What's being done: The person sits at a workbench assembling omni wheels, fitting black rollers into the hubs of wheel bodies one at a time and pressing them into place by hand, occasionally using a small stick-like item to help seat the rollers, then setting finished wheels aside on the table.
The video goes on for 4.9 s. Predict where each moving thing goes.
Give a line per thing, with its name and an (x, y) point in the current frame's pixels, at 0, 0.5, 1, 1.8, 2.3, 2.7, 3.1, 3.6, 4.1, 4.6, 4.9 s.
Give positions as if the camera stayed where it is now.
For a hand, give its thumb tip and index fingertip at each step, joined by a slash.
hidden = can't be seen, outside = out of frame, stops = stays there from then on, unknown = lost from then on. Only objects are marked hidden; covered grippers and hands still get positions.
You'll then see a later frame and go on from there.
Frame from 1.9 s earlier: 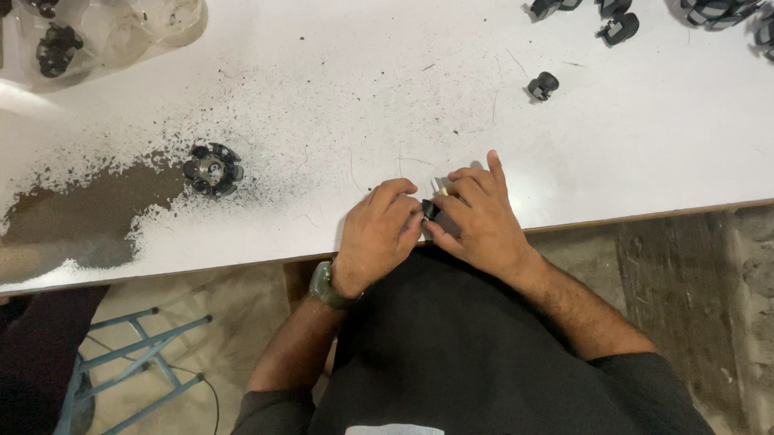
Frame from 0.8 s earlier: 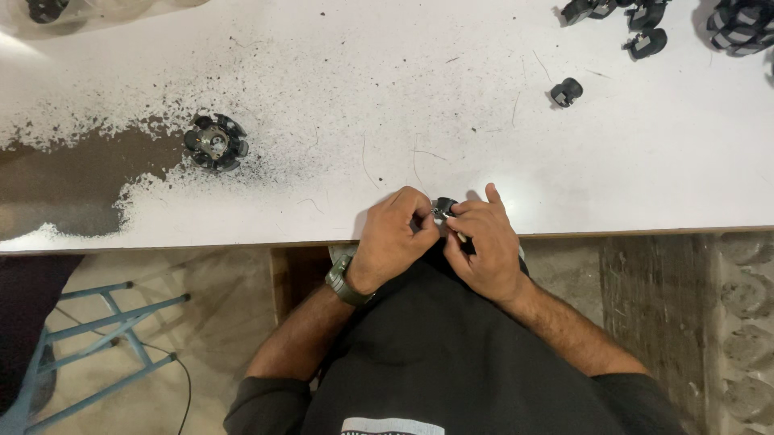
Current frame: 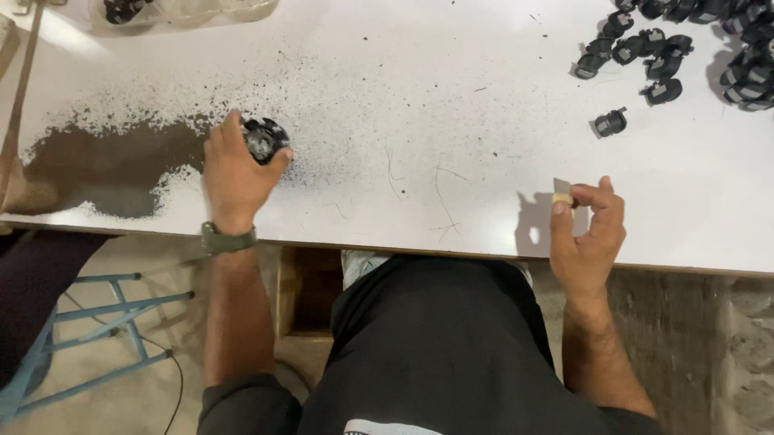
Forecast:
black wheel with metal hub: (261, 140) (447, 212) (456, 221) (450, 223) (450, 223) (452, 222) (451, 222) (452, 224) (455, 227) stops
small blade with taped handle: (561, 195) (515, 215) (481, 218) (482, 240) (480, 237) (481, 242) (480, 238) (478, 238) (485, 234) (483, 221) (478, 240)
left hand: (289, 157)/(231, 116) (461, 248)/(456, 157) (455, 224)/(456, 204) (452, 227)/(454, 214) (456, 226)/(455, 219) (453, 226)/(450, 223) (455, 227)/(450, 222) (455, 225)/(451, 220) (445, 215)/(447, 202) (450, 222)/(454, 209) (447, 218)/(446, 209)
right hand: (561, 201)/(572, 195) (519, 220)/(524, 208) (477, 220)/(485, 212) (472, 235)/(477, 227) (471, 234)/(476, 225) (471, 238)/(479, 228) (471, 235)/(475, 225) (468, 233)/(472, 225) (477, 229)/(484, 221) (477, 220)/(481, 211) (469, 236)/(474, 228)

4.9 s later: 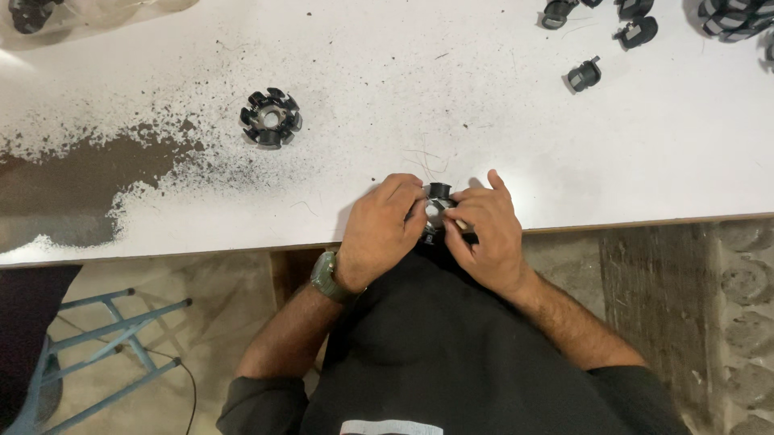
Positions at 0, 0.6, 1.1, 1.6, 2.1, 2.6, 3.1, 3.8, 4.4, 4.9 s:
black wheel with metal hub: (434, 214) (431, 213) (436, 215) (530, 131) (557, 106) stops
black wheel with metal hub: (270, 118) (270, 118) (270, 118) (268, 118) (393, 171) (415, 194) stops
small blade with taped handle: (457, 222) (454, 222) (454, 223) (537, 170) (503, 184) (457, 189) (445, 204) stops
left hand: (421, 203)/(419, 194) (412, 212)/(413, 201) (416, 214)/(417, 205) (310, 119)/(222, 76) (410, 204)/(378, 114) (427, 203)/(419, 182) (411, 196)/(410, 185) (418, 199)/(414, 194) stops
right hand: (447, 218)/(451, 210) (442, 216)/(446, 210) (444, 217)/(448, 212) (530, 174)/(539, 166) (502, 188)/(512, 178) (457, 195)/(463, 183) (439, 203)/(440, 191) stops

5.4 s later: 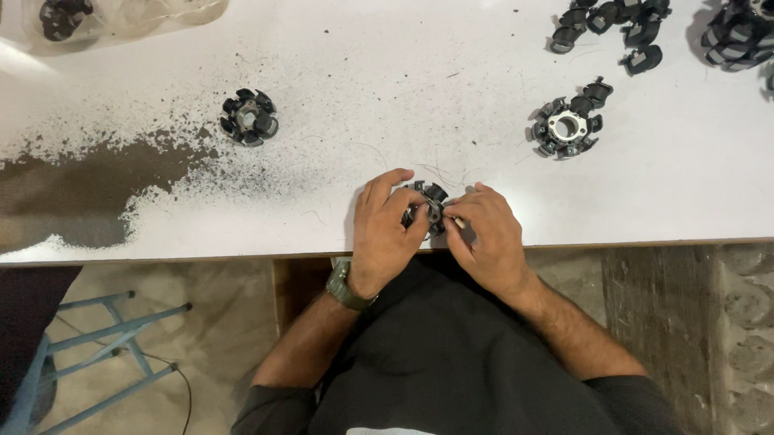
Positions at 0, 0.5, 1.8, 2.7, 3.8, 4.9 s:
black wheel with metal hub: (424, 209) (424, 209) (421, 211) (425, 213) (428, 217) (564, 157)
black wheel with metal hub: (248, 117) (248, 117) (248, 117) (248, 117) (248, 117) (395, 196)
small blade with taped handle: (456, 220) (451, 219) (444, 221) (455, 207) (445, 225) (569, 169)
left hand: (424, 210)/(420, 202) (422, 211)/(421, 200) (424, 210)/(418, 213) (415, 212)/(418, 197) (407, 215)/(407, 205) (409, 231)/(386, 161)
right hand: (448, 220)/(450, 209) (442, 216)/(446, 206) (440, 219)/(438, 209) (446, 208)/(449, 199) (434, 218)/(435, 211) (565, 167)/(577, 160)

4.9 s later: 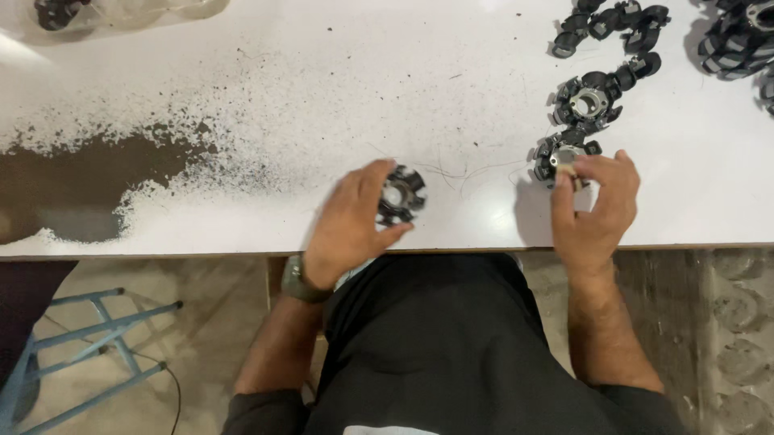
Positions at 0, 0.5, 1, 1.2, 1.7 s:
black wheel with metal hub: (397, 196) (430, 217) stops
small blade with taped handle: (568, 172) (465, 216) (464, 225) (461, 226) (456, 222)
left hand: (409, 231)/(388, 160) (423, 219)/(413, 212) (433, 214)/(429, 200) (430, 216)/(426, 205) (434, 218)/(429, 211)
right hand: (565, 169)/(577, 163) (456, 218)/(457, 206) (456, 226)/(461, 215) (453, 225)/(458, 213) (450, 222)/(453, 210)

